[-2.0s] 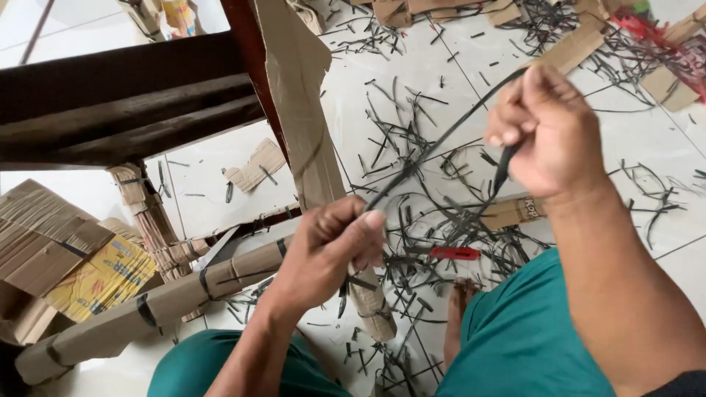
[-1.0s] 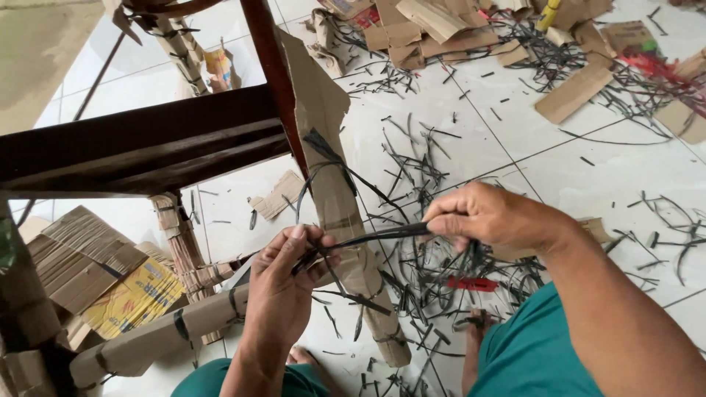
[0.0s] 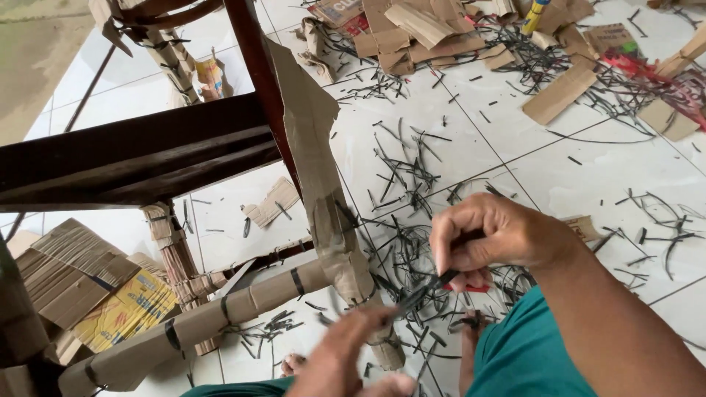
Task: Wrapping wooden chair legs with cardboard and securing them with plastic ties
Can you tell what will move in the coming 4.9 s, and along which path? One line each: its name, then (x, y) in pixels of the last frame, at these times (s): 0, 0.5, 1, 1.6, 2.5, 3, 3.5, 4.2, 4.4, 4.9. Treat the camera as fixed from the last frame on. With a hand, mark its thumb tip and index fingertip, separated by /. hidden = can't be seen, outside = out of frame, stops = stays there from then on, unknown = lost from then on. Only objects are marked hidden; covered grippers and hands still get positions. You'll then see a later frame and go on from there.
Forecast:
bundle of black plastic ties: (425, 290) (413, 267) (380, 256) (366, 246) (377, 242) (375, 238) (376, 244) (409, 232) (471, 222) (370, 247)
left hand: (417, 381)/(406, 312) (422, 376)/(413, 370) (364, 242)/(380, 258) (357, 227)/(385, 246) (351, 241)/(367, 235) (372, 242)/(367, 229) (378, 240)/(378, 248) (381, 262)/(391, 272) (421, 355)/(423, 358) (317, 171)/(285, 177)
right hand: (450, 262)/(446, 272) (416, 230)/(409, 232) (396, 186)/(368, 196) (363, 222)/(350, 210) (363, 200)/(360, 218) (368, 200)/(362, 216) (363, 206)/(357, 222) (433, 145)/(425, 156) (504, 96)/(497, 106) (334, 187)/(333, 210)

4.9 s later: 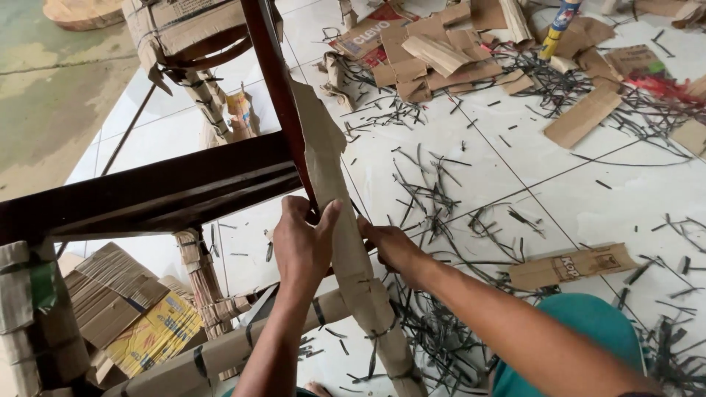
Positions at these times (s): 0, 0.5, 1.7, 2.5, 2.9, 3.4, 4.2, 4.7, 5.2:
bundle of black plastic ties: (388, 276) (386, 292) (390, 296) (384, 286) (379, 277) (380, 284) (378, 276) (377, 275) hidden
long torn brown cardboard piece: (334, 198) (315, 188) (314, 186) (313, 183) (311, 181) (311, 181) (311, 185) (311, 184) (307, 179)
left hand: (337, 203)/(307, 208) (302, 196)/(308, 213) (295, 192)/(313, 206) (285, 164)/(323, 186) (293, 150)/(313, 177) (292, 157)/(320, 169) (289, 162)/(314, 170) (303, 180)/(311, 183) (283, 175)/(323, 189)
right hand: (353, 217)/(352, 238) (344, 204)/(347, 196) (343, 195)/(333, 198) (337, 195)/(326, 227) (335, 192)/(321, 224) (336, 189)/(327, 216) (309, 177)/(325, 198) (300, 173)/(317, 193) (301, 169)/(320, 186)

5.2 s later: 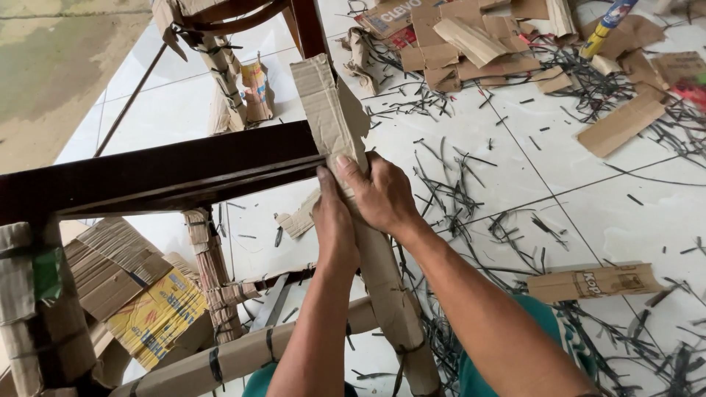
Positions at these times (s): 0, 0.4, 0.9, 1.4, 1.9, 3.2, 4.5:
bundle of black plastic ties: hidden hidden hidden hidden (324, 183) (370, 254) (375, 240)
long torn brown cardboard piece: (350, 176) (351, 180) (361, 178) (357, 179) (355, 179) (347, 179) (344, 149)
left hand: (320, 168)/(359, 184) (330, 176)/(355, 191) (338, 179)/(352, 183) (312, 185)/(326, 189) (337, 176)/(341, 174) (293, 168)/(300, 163) (369, 165)/(370, 160)
right hand: (340, 162)/(355, 181) (378, 150)/(369, 162) (380, 182)/(366, 187) (395, 181)/(384, 186) (352, 179)/(355, 188) (340, 167)/(362, 177) (389, 161)/(380, 149)

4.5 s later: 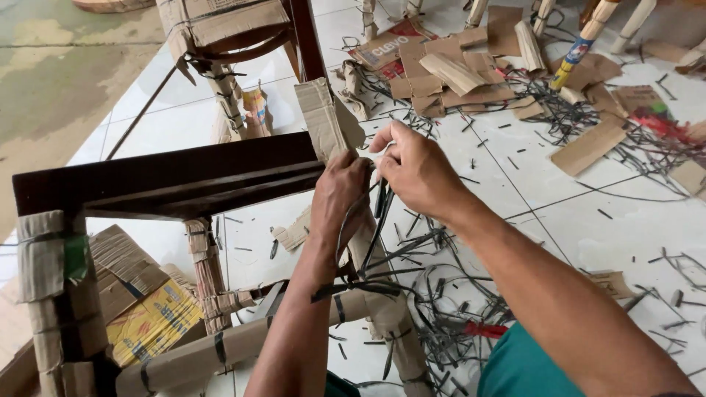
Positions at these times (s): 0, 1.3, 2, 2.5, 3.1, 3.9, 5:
bundle of black plastic ties: (370, 237) (309, 224) (306, 219) (348, 237) (346, 236) (302, 225) (298, 199)
long torn brown cardboard piece: (342, 160) (358, 149) (353, 176) (349, 183) (358, 175) stops
left hand: (364, 174)/(365, 169) (353, 189)/(364, 178) (348, 184)/(356, 165) (329, 177)/(337, 171) (345, 178)/(342, 172) (323, 177)/(323, 188) (234, 255)/(200, 195)
right hand: (382, 164)/(374, 154) (366, 157)/(360, 158) (365, 192)/(363, 198) (366, 164)/(362, 172) (356, 162)/(341, 156) (377, 159)/(381, 173) (364, 146)/(369, 152)

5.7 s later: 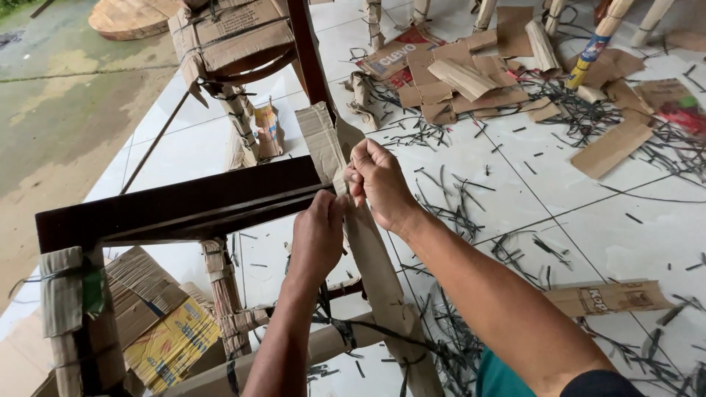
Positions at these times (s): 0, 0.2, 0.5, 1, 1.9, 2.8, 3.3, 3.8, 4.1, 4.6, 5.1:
bundle of black plastic ties: (325, 292) (327, 291) (337, 282) (333, 290) (323, 299) (328, 296) (339, 290) (323, 296) (328, 296) (336, 293) (340, 297)
left hand: (337, 199)/(337, 211) (345, 195)/(335, 221) (317, 186)/(327, 212) (330, 191)/(333, 205) (335, 214)/(340, 213) (326, 205)/(328, 197) (327, 201)/(306, 188) (314, 206)/(299, 192) (332, 202)/(334, 206) (328, 205)/(329, 214) (337, 212)/(325, 201)
right hand: (353, 144)/(358, 164) (357, 146)/(362, 164) (377, 160)/(374, 169) (368, 163)/(369, 183) (343, 213)/(334, 217) (351, 200)/(338, 201) (356, 191)/(341, 187) (363, 173)/(368, 187) (353, 179)/(357, 190) (366, 168)/(368, 181) (447, 233)/(441, 241)

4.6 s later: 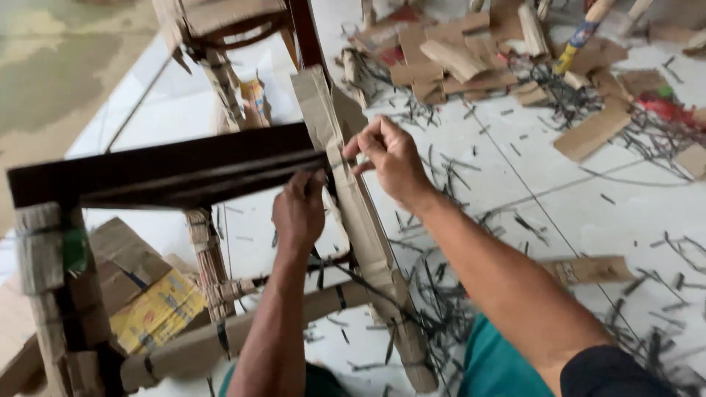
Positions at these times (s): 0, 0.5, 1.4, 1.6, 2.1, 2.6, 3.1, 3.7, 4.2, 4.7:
bundle of black plastic ties: (325, 261) (331, 262) (330, 264) (335, 264) (314, 272) (315, 272) (306, 265) (249, 251) (290, 233) (337, 210)
red utility knife: hidden (482, 294) (499, 249) (517, 184) (425, 193) (366, 187) (375, 187) (373, 233) (501, 151) (594, 110)
left hand: (319, 174)/(320, 184) (330, 177)/(317, 167) (360, 163)/(356, 157) (331, 156)/(331, 161) (315, 173)/(314, 179) (322, 175)/(323, 179) (227, 168)/(266, 173) (110, 230)/(132, 216) (63, 248)/(85, 256) (207, 192)/(212, 192)
right hand: (360, 134)/(361, 147) (435, 207)/(428, 215) (497, 266)/(509, 257) (517, 202)/(525, 197) (426, 198)/(419, 227) (372, 196)/(374, 217) (357, 203)/(360, 212) (370, 257)/(358, 262) (485, 181)/(473, 173) (550, 131)/(550, 122)

